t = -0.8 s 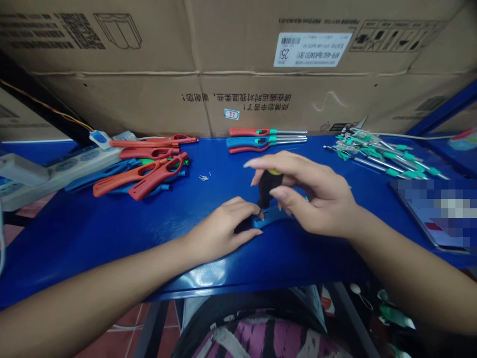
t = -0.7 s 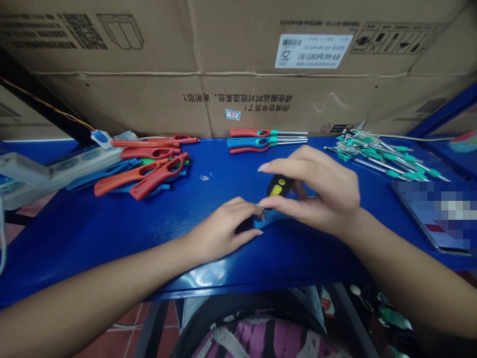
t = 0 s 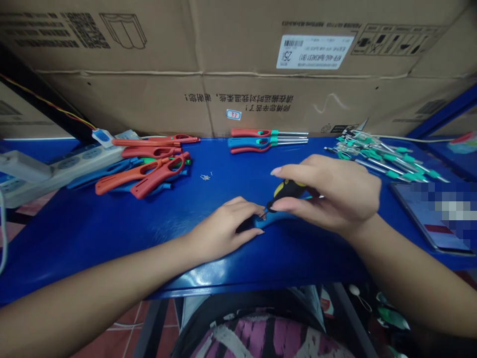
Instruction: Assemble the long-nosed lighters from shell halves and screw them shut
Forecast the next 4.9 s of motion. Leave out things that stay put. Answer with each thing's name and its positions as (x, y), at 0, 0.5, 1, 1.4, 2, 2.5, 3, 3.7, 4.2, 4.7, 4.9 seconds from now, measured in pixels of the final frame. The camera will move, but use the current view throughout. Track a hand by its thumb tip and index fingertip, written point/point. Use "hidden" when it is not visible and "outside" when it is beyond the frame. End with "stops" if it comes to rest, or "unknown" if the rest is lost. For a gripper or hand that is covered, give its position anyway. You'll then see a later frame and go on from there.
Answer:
black and yellow screwdriver: (285, 191) (272, 193) (279, 191) (276, 189) (268, 203) (267, 204) (268, 193) (352, 138) (350, 142) (329, 159) (330, 161)
blue long-nosed lighter: (277, 217) (279, 214) (281, 213) (283, 211) (266, 224) (264, 224) (263, 224) (273, 193) (268, 160) (266, 153) (266, 153)
left hand: (264, 233)/(267, 220) (264, 233)/(266, 221) (263, 233)/(267, 220) (264, 233)/(267, 220) (264, 230)/(264, 223) (265, 231)/(263, 224) (265, 230)/(266, 222) (240, 199)/(247, 187) (237, 165)/(240, 157) (238, 161)/(240, 154) (238, 160)/(241, 154)
right hand: (275, 197)/(265, 172) (282, 194)/(257, 171) (281, 193)/(261, 172) (280, 194)/(260, 169) (265, 213)/(249, 191) (261, 213)/(244, 190) (256, 203)/(252, 177) (338, 135)/(340, 128) (339, 141)/(340, 141) (326, 166)/(323, 156) (325, 169)/(322, 157)

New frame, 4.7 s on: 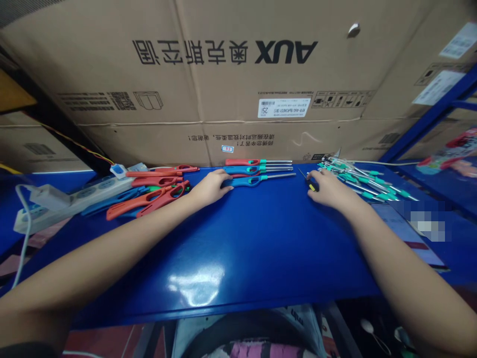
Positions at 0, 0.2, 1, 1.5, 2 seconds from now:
left hand: (232, 187)/(234, 181) (232, 186)/(235, 181) (235, 185)/(229, 166) (232, 186)/(228, 166) unknown
right hand: (309, 189)/(306, 180) (310, 192)/(306, 181) (302, 190)/(297, 181) (307, 190)/(303, 180) (295, 182)/(293, 184)

